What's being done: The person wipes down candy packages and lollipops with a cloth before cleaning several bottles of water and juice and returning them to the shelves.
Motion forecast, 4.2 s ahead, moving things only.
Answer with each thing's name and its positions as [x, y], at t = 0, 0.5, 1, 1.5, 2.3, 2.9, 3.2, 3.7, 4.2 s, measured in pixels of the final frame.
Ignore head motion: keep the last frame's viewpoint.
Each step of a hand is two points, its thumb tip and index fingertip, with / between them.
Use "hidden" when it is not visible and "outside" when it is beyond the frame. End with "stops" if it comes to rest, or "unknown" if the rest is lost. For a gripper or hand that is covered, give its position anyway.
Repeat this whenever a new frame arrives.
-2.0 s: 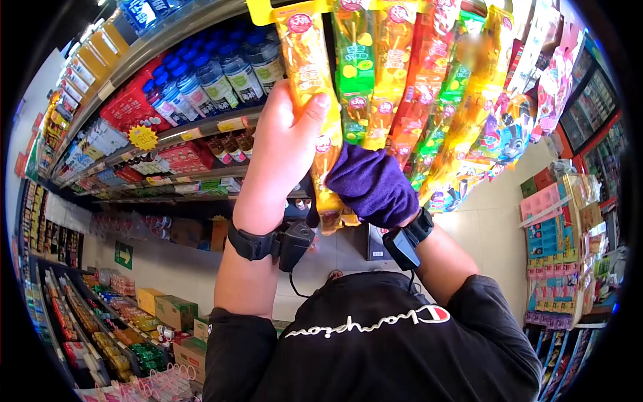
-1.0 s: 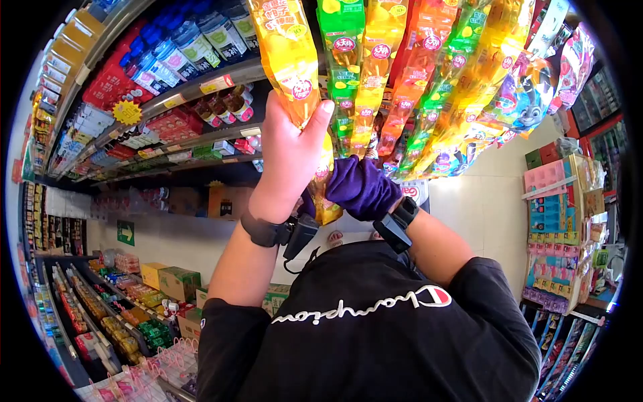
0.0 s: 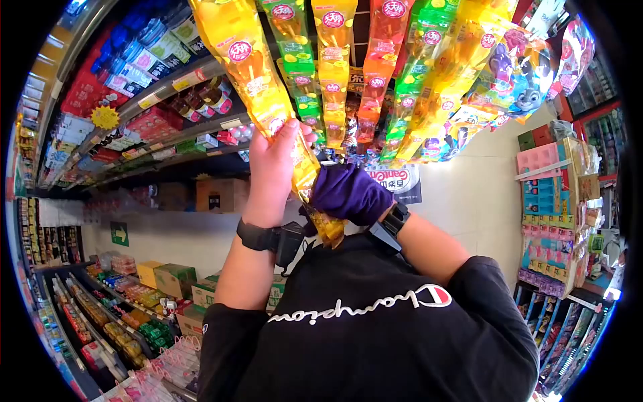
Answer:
purple cloth: [349, 194] [360, 207] [371, 215] [381, 202] [405, 166] [397, 167] [408, 138] [380, 128] [373, 92]
yellow lollipop strip: [266, 106] [252, 98] [248, 90] [231, 62] [216, 7] stops
green lollipop strip: [296, 62] [296, 62] [296, 62] [296, 62] [296, 62] outside [290, 12] [286, 32] [292, 47]
left hand: [293, 116]/[295, 112] [261, 84]/[262, 86] [252, 79]/[259, 79] [267, 101]/[264, 90] [339, 83]/[311, 51] [284, 32]/[283, 22] [288, 53]/[313, 47] [286, 97]/[295, 80] [297, 135]/[311, 118]
right hand: [326, 192]/[320, 182] [338, 209]/[336, 201] [353, 219]/[355, 208] [365, 203]/[352, 183] [376, 160]/[363, 146] [376, 169]/[360, 137] [391, 137]/[403, 92] [362, 118]/[359, 70] [343, 84]/[337, 21]

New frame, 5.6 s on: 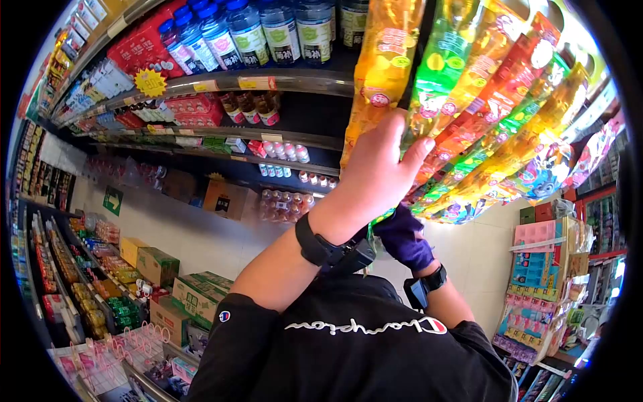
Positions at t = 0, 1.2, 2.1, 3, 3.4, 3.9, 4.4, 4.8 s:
purple cloth: [404, 237] [284, 185] [269, 144] [220, 137] [219, 122] [233, 115] [236, 121] [211, 123]
green lollipop strip: [434, 85] hidden [334, 85] stops
pink-label bottle with blue cap: [221, 40] [205, 26] [169, 59] [203, 99] [196, 114] [221, 113] [222, 118] [195, 104]
left hand: [429, 140]/[409, 126] [222, 39]/[200, 15] [169, 63]/[177, 36] [202, 79]/[222, 70] [180, 92]/[228, 78] [201, 142]/[229, 126] [198, 144]/[224, 159] [208, 99]/[213, 92]
right hand: [378, 227]/[378, 214] [277, 177]/[280, 168] [262, 137]/[260, 122] [210, 113]/[225, 98] [204, 130]/[207, 105] [219, 106]/[229, 83] [222, 114]/[225, 96] [197, 128]/[198, 104]

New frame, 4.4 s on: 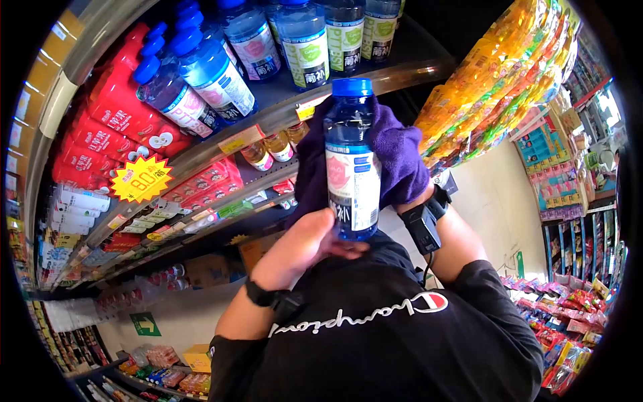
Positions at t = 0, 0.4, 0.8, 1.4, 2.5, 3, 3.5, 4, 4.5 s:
purple cloth: [395, 156] [335, 178] [321, 187] [320, 185] [342, 196] [358, 175] [400, 180] [405, 182] [403, 184]
pink-label bottle with blue cap: [352, 163] [300, 164] [281, 171] [285, 177] [304, 174] [318, 162] [265, 51] [265, 62] [258, 56]
left hand: [329, 214]/[356, 210] [320, 148]/[312, 136] [297, 160]/[295, 138] [264, 154]/[266, 138] [323, 157]/[304, 143] [344, 138]/[331, 123] outside [263, 4]/outside [222, 56]/[174, 35]
right hand: [352, 158]/[346, 132] [307, 196]/[292, 163] [310, 197]/[304, 154] [319, 202]/[317, 174] [322, 155]/[299, 165] [340, 150]/[330, 154] [394, 152]/[389, 162] [406, 153]/[394, 160] [403, 154]/[390, 163]

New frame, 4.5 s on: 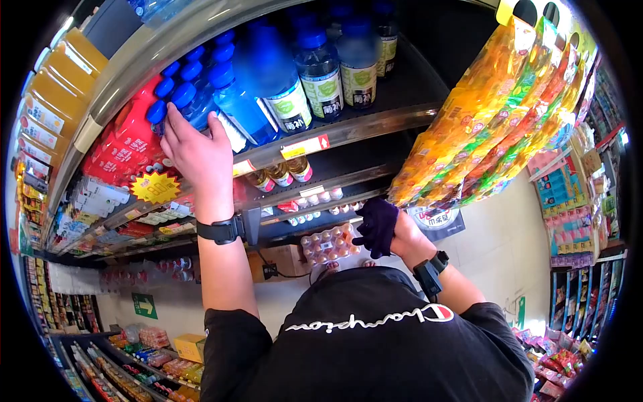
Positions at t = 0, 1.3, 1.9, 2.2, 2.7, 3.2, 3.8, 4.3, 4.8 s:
purple cloth: [377, 226] [303, 222] [332, 206] [339, 198] [324, 186] [341, 182] [351, 207] [346, 228] [333, 212]
pink-label bottle with blue cap: [206, 113] [290, 163] [295, 175] [310, 189] [317, 195] [328, 204] [335, 192] [319, 211] [284, 190]
left hand: [211, 109]/[172, 94] [280, 177]/[262, 136] [274, 185]/[301, 160] [277, 195]/[309, 174] [300, 189]/[311, 168] [294, 197]/[333, 202] [284, 200]/[287, 201] [304, 170]/[309, 165] [271, 161]/[261, 152]
right hand: [381, 197]/[367, 204] [300, 173]/[276, 177] [299, 206]/[299, 172] [303, 186]/[319, 136] [304, 189]/[299, 157] [343, 140]/[326, 131] [346, 182]/[312, 174] [327, 187]/[298, 206] [305, 206]/[312, 186]

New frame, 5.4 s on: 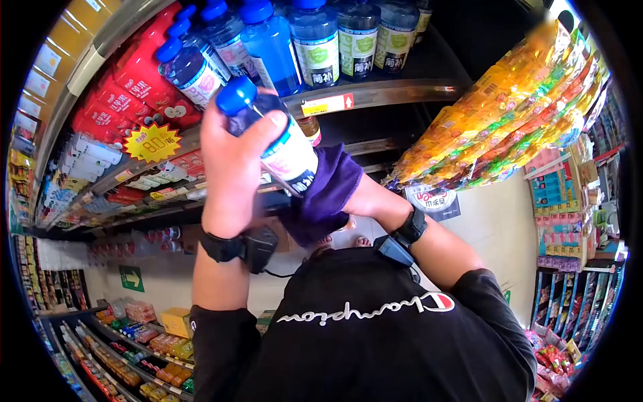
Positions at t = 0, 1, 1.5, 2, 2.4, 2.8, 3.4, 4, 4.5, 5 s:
purple cloth: [323, 196] [389, 184] [433, 184] [416, 171] [412, 208] [401, 186] [389, 169] [414, 168] [412, 181] [381, 189]
pink-label bottle with blue cap: [273, 139] [247, 87] [236, 64] stops
green-label bottle with blue cap: [315, 44] [315, 44] [325, 46] [368, 127] [384, 173] [376, 150] [368, 146] [381, 164] [380, 184] [357, 192]
left hand: [277, 110]/[259, 87] [279, 27]/outside [335, 10]/outside [375, 73]/[359, 55] [386, 101]/[393, 95] [391, 117]/[383, 103] [351, 161]/[372, 162] [366, 201]/[390, 172] [363, 122]/[365, 118] [367, 140]/[350, 140]
right hand: [306, 188]/[300, 164] [380, 173]/[379, 170] [426, 175]/[422, 170] [384, 199]/[383, 126] [389, 190]/[359, 171] [375, 183]/[368, 144] [391, 129]/[381, 123] [427, 120]/[380, 108] [387, 174]/[363, 156] [364, 159]/[346, 159]

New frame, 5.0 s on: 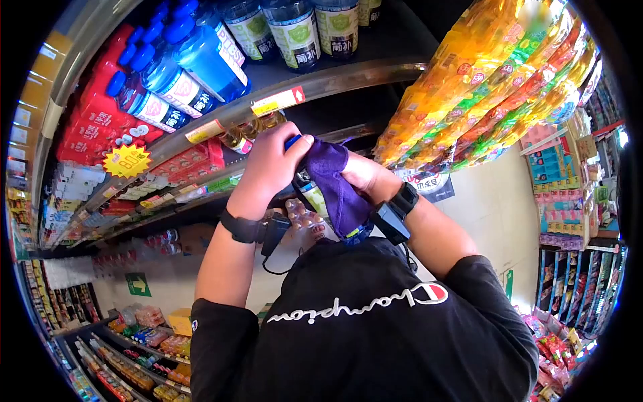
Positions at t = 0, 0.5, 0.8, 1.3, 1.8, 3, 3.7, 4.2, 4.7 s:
purple cloth: [337, 186] [345, 198] [350, 200] [331, 195] [330, 183] [406, 189] [434, 184] [382, 173] [384, 232]
green-label bottle with blue cap: [316, 189] [313, 186] [298, 178] [311, 157] [298, 153] [264, 46] [267, 40] stops
green-label bottle with blue cap: [293, 34] [293, 34] [293, 34] [293, 34] [293, 34] [293, 34] [344, 161] [342, 166] [355, 192]
left hand: [315, 135]/[300, 137] [299, 135]/[282, 141] [263, 122]/[256, 125] [330, 144]/[308, 123] [305, 120]/[292, 106] outside [334, 118]/[318, 92] [385, 167]/[358, 141] [372, 157]/[348, 125]
right hand: [313, 156]/[298, 157] [322, 178]/[299, 191] [321, 166]/[295, 183] [310, 135]/[286, 140] [323, 153]/[312, 154] [415, 169]/[406, 162] [413, 210]/[409, 148] [367, 195]/[357, 131] [380, 223]/[344, 197]

